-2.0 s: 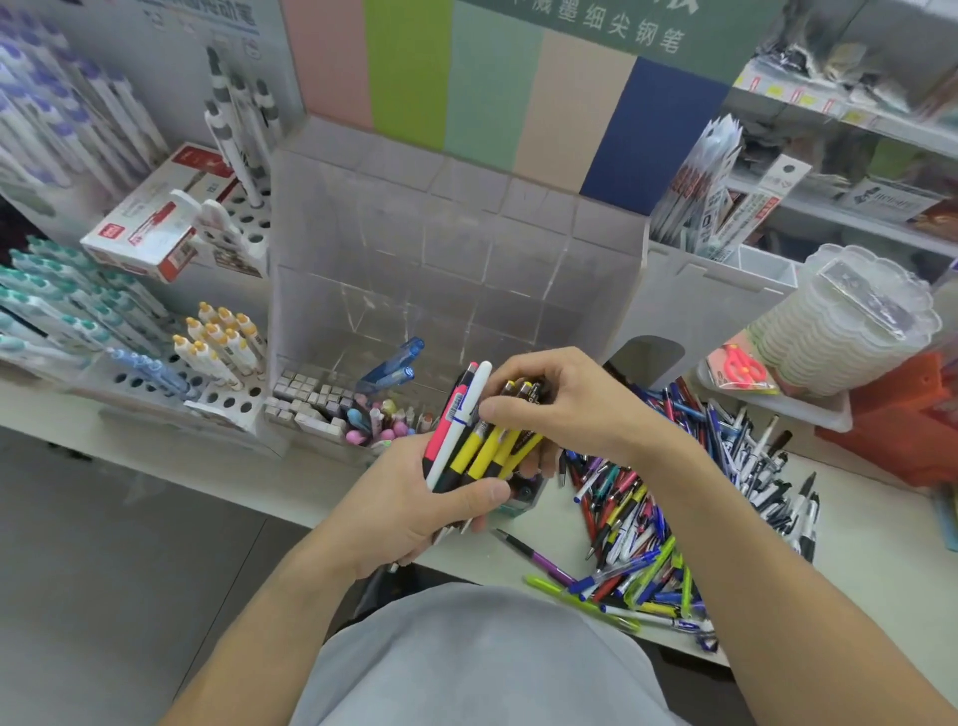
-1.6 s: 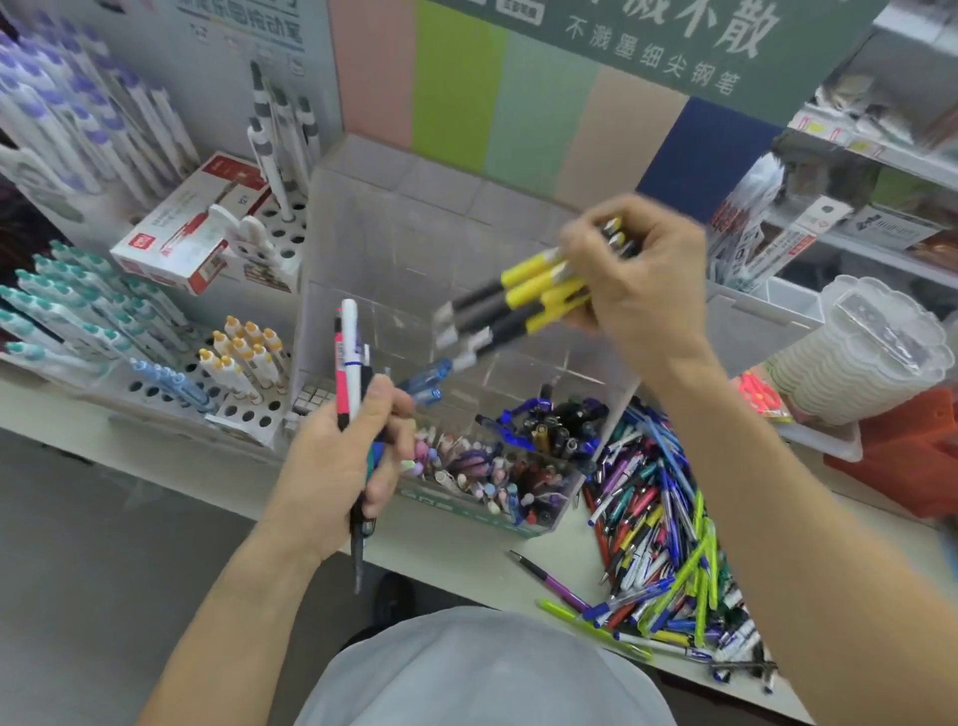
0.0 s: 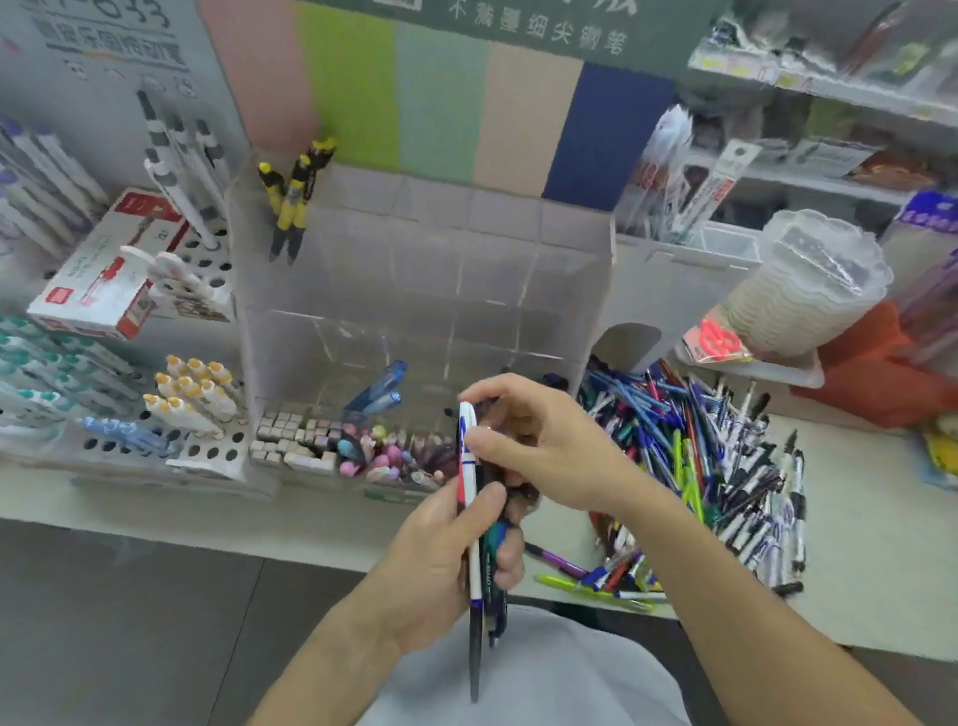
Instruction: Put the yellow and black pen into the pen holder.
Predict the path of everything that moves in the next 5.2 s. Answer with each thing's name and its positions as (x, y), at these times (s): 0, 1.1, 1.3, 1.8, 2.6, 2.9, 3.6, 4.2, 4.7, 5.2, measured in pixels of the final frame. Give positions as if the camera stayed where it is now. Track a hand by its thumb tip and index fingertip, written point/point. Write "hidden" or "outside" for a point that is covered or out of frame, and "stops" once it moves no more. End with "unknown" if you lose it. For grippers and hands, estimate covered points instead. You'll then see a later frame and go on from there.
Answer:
white pen with blue clip: (470, 501) (486, 508) (482, 503) (532, 428) (368, 210) (366, 207) (378, 213) (317, 181) (298, 303) (303, 302)
blue and black pen: (498, 554) (527, 506) (525, 516) (537, 515) (400, 437) (397, 423) (373, 422) (322, 408) (294, 425) (386, 358)
teal and black pen: (491, 546) (506, 532) (503, 532) (510, 551) (397, 484) (405, 468) (370, 462) (335, 470) (307, 485) (370, 456)
pink and black pen: (461, 486) (473, 481) (468, 481) (486, 504) (359, 446) (356, 423) (325, 420) (278, 424) (243, 436) (322, 420)
slim black pen: (476, 599) (498, 547) (495, 540) (507, 552) (382, 481) (386, 467) (352, 450) (312, 450) (276, 461) (345, 461)
left hand: (510, 492)/(522, 492) (531, 528)/(549, 478) (525, 517)/(541, 480) (533, 515)/(559, 511) (410, 458)/(428, 419) (397, 426)/(421, 407) (363, 421)/(397, 415) (320, 421)/(350, 404) (284, 428)/(319, 437) (355, 428)/(384, 412)
right hand: (465, 436)/(459, 404) (514, 460)/(519, 426) (491, 455)/(487, 449) (555, 368)/(551, 366) (407, 169)/(403, 148) (433, 228)/(428, 201) (427, 182)/(425, 172) (342, 121)/(378, 109) (313, 280)/(314, 259) (385, 388)/(370, 378)

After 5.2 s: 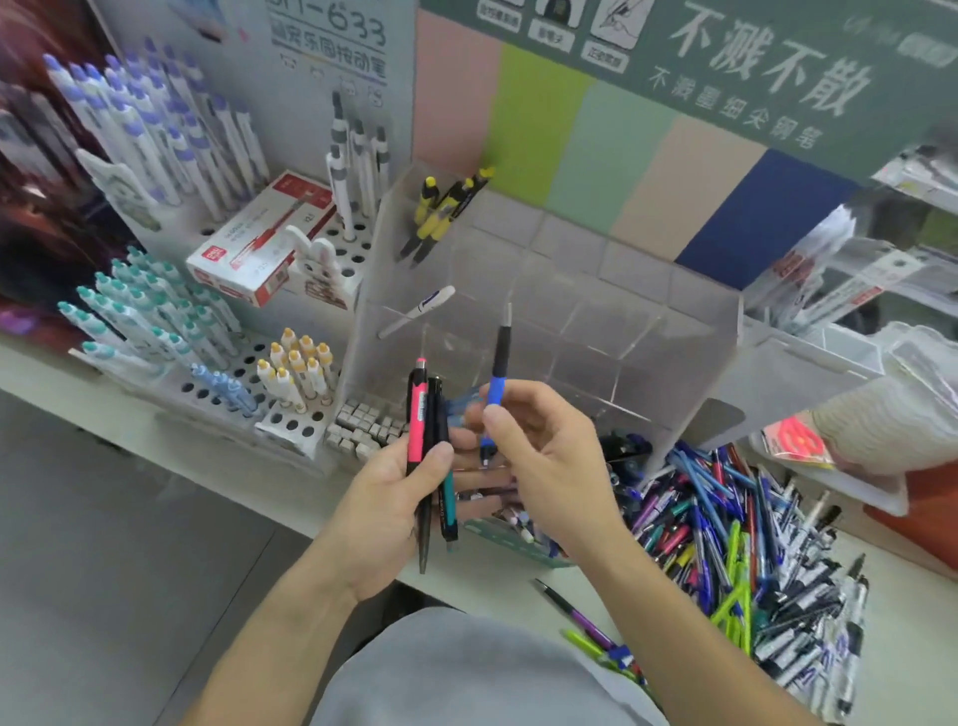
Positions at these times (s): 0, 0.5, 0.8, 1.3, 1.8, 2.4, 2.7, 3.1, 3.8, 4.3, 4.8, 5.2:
blue and black pen: (497, 385) (479, 444) (485, 456) (517, 437) (640, 142) (512, 243) stops
teal and black pen: (446, 472) (448, 460) (468, 460) (508, 458) (632, 176) (570, 258) stops
pink and black pen: (416, 427) (401, 435) (417, 426) (418, 390) (404, 320) (436, 387) (475, 396) (440, 393) (602, 350) (647, 281) stops
slim black pen: (428, 472) (421, 451) (446, 468) (434, 383) (422, 351) (453, 406) (484, 418) (525, 400) (613, 368) (547, 300) (546, 349) (541, 355)
left hand: (446, 443)/(474, 433) (442, 432)/(474, 412) (453, 432)/(480, 419) (457, 402)/(457, 416) (426, 329)/(461, 338) (456, 394)/(491, 391) (481, 404)/(524, 432) (449, 412)/(474, 400) (601, 386)/(616, 322) (552, 303)/(560, 284) (553, 352)/(540, 333) (744, 584)/(754, 585)
right hand: (489, 413)/(477, 400) (483, 463)/(468, 448) (485, 478)/(468, 451) (538, 443)/(498, 430) (671, 135)/(680, 108) (595, 224)/(611, 188) (493, 373)/(495, 335) (557, 355)/(559, 330) (656, 309)/(634, 317) (678, 264)/(693, 235) (818, 366)/(817, 354) (769, 633)/(788, 602)

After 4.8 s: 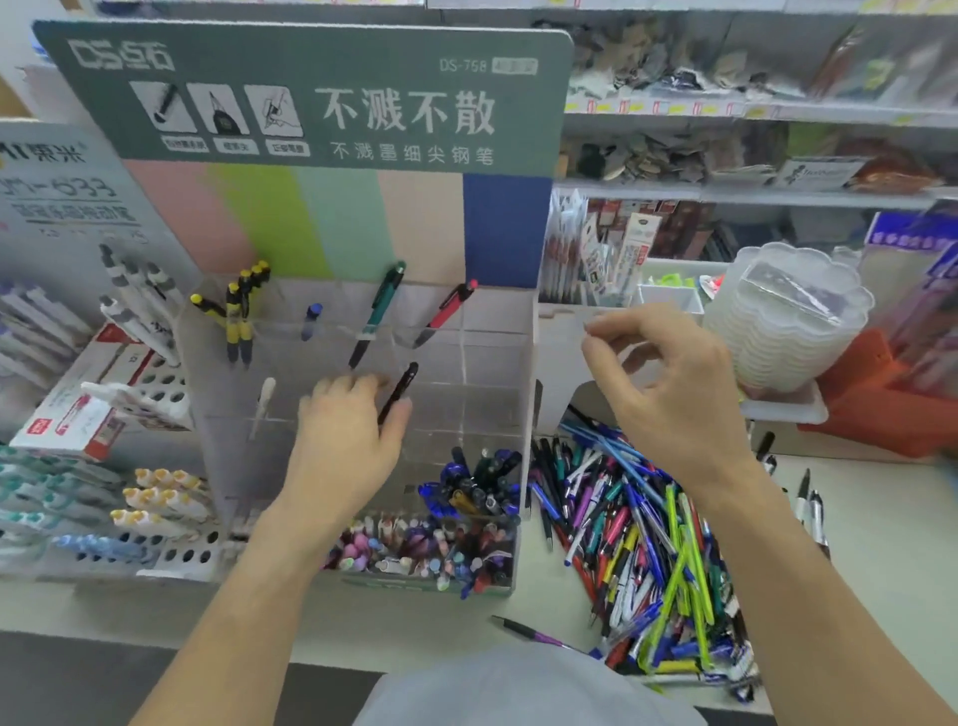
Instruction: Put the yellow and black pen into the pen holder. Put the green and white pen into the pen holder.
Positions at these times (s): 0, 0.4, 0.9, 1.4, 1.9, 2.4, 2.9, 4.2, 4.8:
bunch of lime green pens: (681, 576) (681, 576) (681, 576) (705, 564) (728, 551) (717, 532) (698, 529) (742, 514) (742, 494)
bunch of white pens with blue clips: (772, 605) (772, 605) (772, 605) (745, 596) (732, 540) (715, 527) (729, 527) (713, 538) (693, 518)
left hand: (395, 401)/(383, 385) (635, 560)/(650, 556) (656, 597)/(622, 598) (706, 581)/(643, 544) (697, 565)/(681, 554) (712, 528)/(674, 550) (693, 527)/(639, 529) (760, 544)/(728, 529) (749, 544)/(735, 546)
right hand: (593, 341)/(588, 330) (710, 590)/(727, 550) (738, 653)/(818, 619) (732, 611)/(738, 610) (712, 557)/(730, 584) (700, 516)/(702, 541) (715, 507)/(712, 521) (724, 509)/(704, 533) (743, 469)/(734, 458)

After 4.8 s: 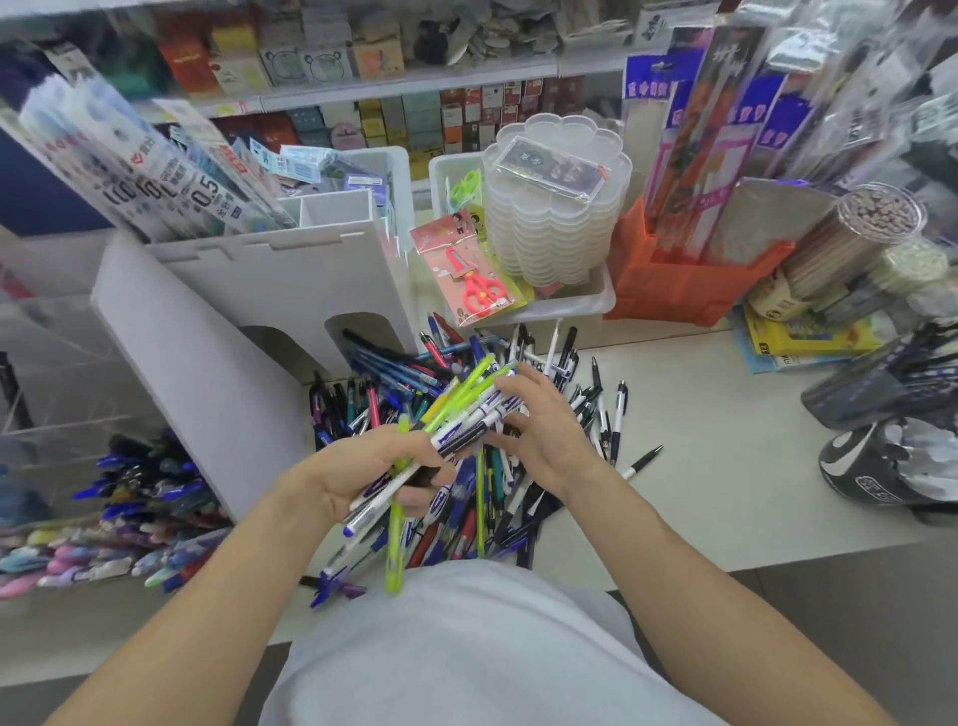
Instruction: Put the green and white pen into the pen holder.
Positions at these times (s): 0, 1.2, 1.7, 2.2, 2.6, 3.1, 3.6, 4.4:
bunch of lime green pens: (442, 419) (478, 455) (481, 461) (490, 438) (488, 455) (470, 438) (475, 463) (484, 432)
bunch of white pens with blue clips: (434, 446) (477, 477) (476, 483) (483, 468) (479, 500) (472, 475) (481, 470) (492, 462)
left hand: (445, 471)/(450, 471) (514, 496)/(454, 515) (501, 498)/(494, 511) (524, 459)/(515, 475) (529, 470)/(533, 482) (506, 460)/(502, 463) (513, 484)/(524, 486) (537, 461)/(532, 448)
right hand: (488, 383)/(502, 369) (502, 378)/(522, 356) (513, 390)/(538, 373) (502, 371)/(532, 351) (462, 387)/(501, 349) (472, 369)/(495, 357) (483, 404)/(479, 364) (484, 386)/(494, 309)

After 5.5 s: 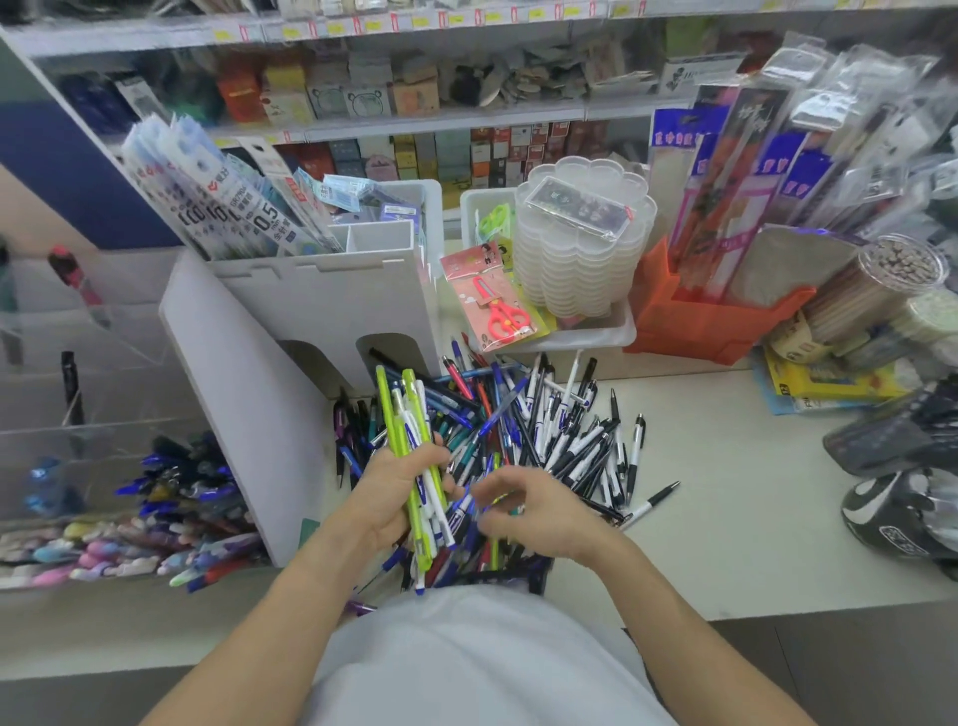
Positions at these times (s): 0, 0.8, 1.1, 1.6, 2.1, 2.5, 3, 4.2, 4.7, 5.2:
bunch of lime green pens: (409, 472) (465, 557) (438, 516) (357, 530) (343, 531) (340, 503) (368, 395) (405, 521) (372, 537) (335, 540)
bunch of white pens with blue clips: (425, 472) (451, 556) (437, 524) (384, 531) (351, 561) (345, 551) (330, 559) (336, 527) (319, 533) (270, 546)
left hand: (451, 459)/(449, 453) (493, 555)/(504, 542) (476, 512)/(471, 492) (417, 529)/(414, 505) (387, 554)/(389, 509) (376, 555)/(380, 491) (361, 565)/(367, 542) (391, 518)/(383, 518) (368, 535)/(357, 531) (328, 531)/(313, 535)
right hand: (481, 520)/(471, 497) (426, 450)/(421, 464) (427, 441)/(433, 409) (419, 378)/(420, 384) (314, 469)/(329, 464) (309, 451)/(321, 458) (388, 354)/(385, 352) (415, 461)/(389, 468) (350, 458)/(340, 488) (284, 498)/(315, 524)

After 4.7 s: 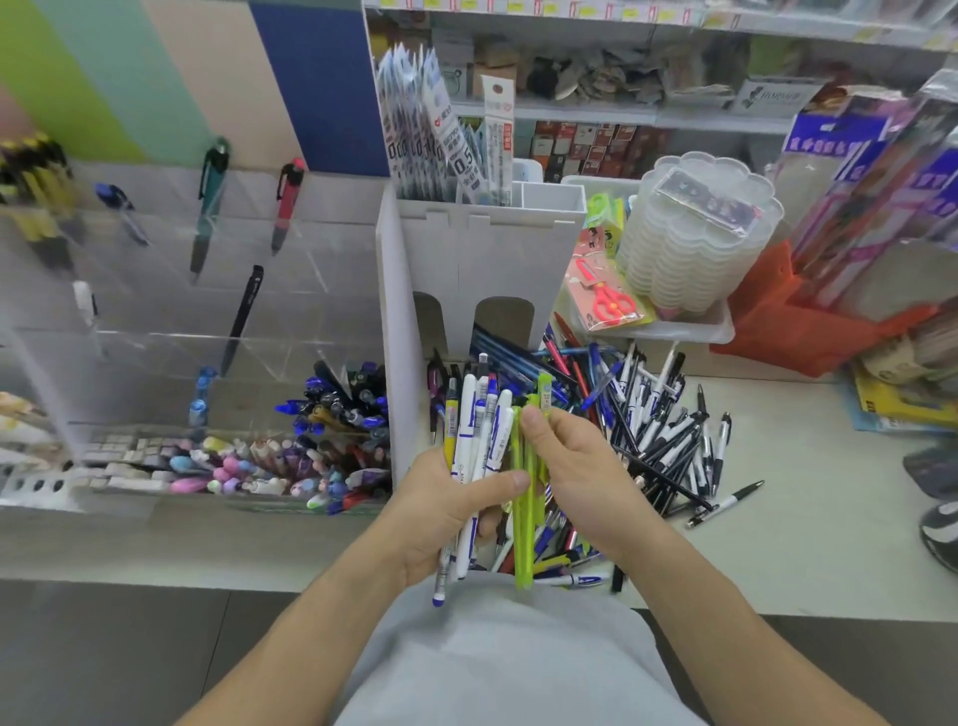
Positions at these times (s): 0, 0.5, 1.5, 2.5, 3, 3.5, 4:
bunch of lime green pens: (527, 482) (502, 478) (393, 338) (224, 379) (232, 385) (246, 382) (246, 382)
bunch of white pens with blue clips: (474, 472) (441, 475) (250, 433) (110, 457) (111, 457) (157, 466) (230, 474)
left hand: (527, 479)/(509, 475) (498, 468)/(484, 469) (278, 375)/(348, 408) (157, 429)/(157, 448) (146, 428)/(165, 430) (164, 456)/(241, 414) (273, 460)/(291, 415)
right hand: (521, 402)/(494, 432) (465, 430)/(482, 460) (385, 294)/(393, 340) (208, 377)/(210, 372) (189, 382)/(217, 361) (148, 391)/(159, 336) (232, 444)/(264, 410)

